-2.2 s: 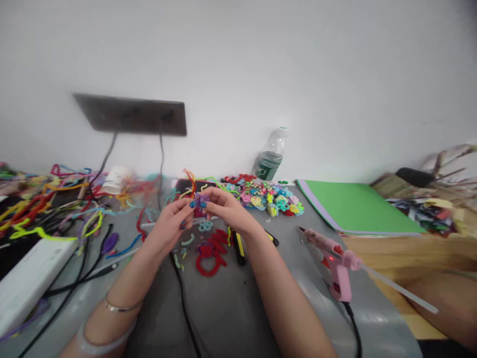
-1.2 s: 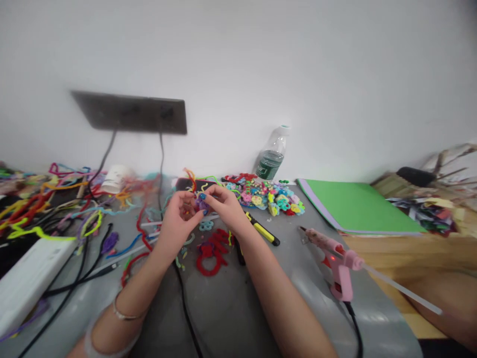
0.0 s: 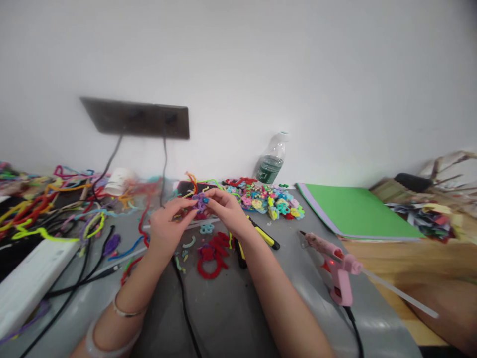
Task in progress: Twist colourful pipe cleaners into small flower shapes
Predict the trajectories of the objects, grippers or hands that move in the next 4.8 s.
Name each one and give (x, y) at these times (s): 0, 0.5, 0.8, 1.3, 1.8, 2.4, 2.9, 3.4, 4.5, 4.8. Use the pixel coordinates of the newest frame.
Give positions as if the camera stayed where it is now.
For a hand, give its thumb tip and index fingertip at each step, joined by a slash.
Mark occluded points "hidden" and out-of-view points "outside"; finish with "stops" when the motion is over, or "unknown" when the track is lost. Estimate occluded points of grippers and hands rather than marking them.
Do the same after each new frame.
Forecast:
left hand: (196, 209)/(197, 204) (195, 208)/(196, 203) (196, 208)/(195, 197) (201, 212)/(199, 198) (200, 211)/(199, 199) (198, 208)/(196, 204) (201, 206)/(186, 208) (199, 206)/(190, 204) (201, 206)/(201, 206) (200, 204)/(197, 207)

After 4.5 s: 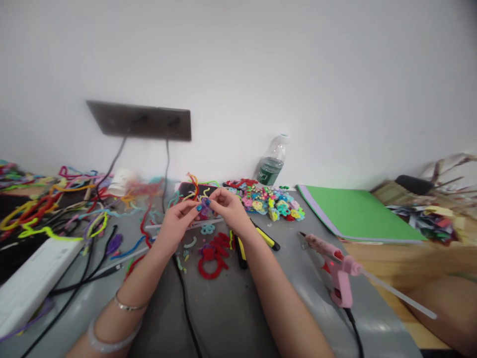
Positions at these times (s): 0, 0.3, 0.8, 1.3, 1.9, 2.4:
right hand: (205, 202)/(210, 203) (205, 198)/(205, 200) (200, 210)/(203, 208) (203, 202)/(205, 201) (199, 206)/(201, 205) (200, 205)/(203, 205)

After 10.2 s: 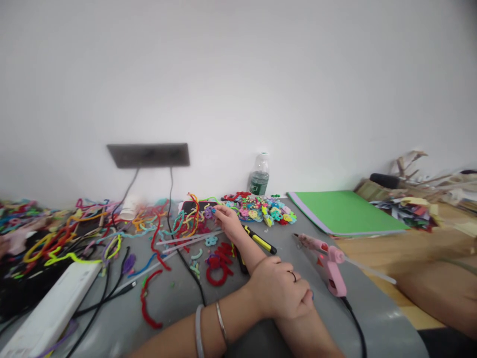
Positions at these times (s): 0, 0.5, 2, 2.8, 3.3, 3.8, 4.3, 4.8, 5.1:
left hand: (310, 297)/(299, 292) (254, 243)/(264, 246) (208, 211)/(205, 210) (208, 217)/(210, 216) (206, 216)/(207, 216) stops

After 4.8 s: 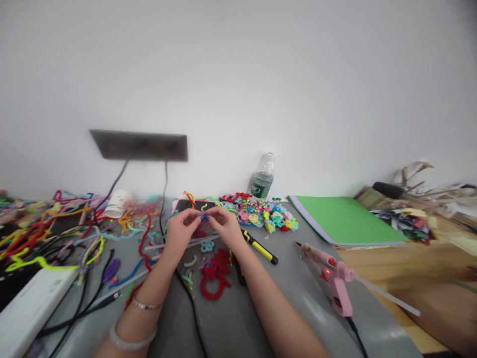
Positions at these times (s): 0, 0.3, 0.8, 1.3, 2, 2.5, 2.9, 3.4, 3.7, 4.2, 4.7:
purple pipe cleaner flower: (205, 217) (204, 217) (204, 215) (204, 213) (202, 214) (202, 216) (203, 214) (205, 218) (206, 218) (207, 227) (208, 240)
left hand: (201, 218)/(203, 216) (203, 217)/(203, 216) (199, 216)/(201, 212) (199, 210)/(200, 210) (201, 212)/(200, 216) (203, 214)/(201, 220) (203, 213)/(201, 213) (206, 220)/(199, 218) (207, 218)/(200, 219) (200, 212)/(198, 216) (206, 230)/(200, 236)
right hand: (207, 218)/(205, 216) (207, 217)/(206, 217) (207, 218)/(205, 212) (213, 215)/(209, 217) (208, 217)/(207, 220) (207, 219)/(206, 222) (208, 217)/(208, 210) (205, 219)/(206, 220) (206, 217)/(207, 218) (210, 227)/(210, 226) (215, 240)/(214, 234)

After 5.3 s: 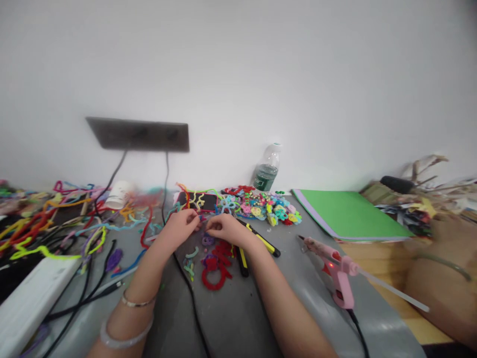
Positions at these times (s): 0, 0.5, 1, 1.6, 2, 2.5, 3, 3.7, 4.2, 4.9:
purple pipe cleaner flower: (208, 234) (210, 235) (207, 214) (209, 215) (209, 211) stops
light blue pipe cleaner flower: (208, 241) (208, 238) (206, 211) stops
left hand: (203, 222)/(200, 223) (206, 241)/(210, 230) (210, 217)/(209, 216) (212, 216)/(207, 219) (207, 207)/(209, 210) (207, 207)/(209, 207) (211, 210)/(208, 207) (208, 208)/(206, 206) (207, 207)/(205, 206) (209, 212)/(205, 204)
right hand: (209, 233)/(206, 235) (213, 228)/(211, 232) (212, 208)/(214, 210) (212, 208)/(215, 214) (213, 204)/(218, 209) (211, 208)/(215, 207) stops

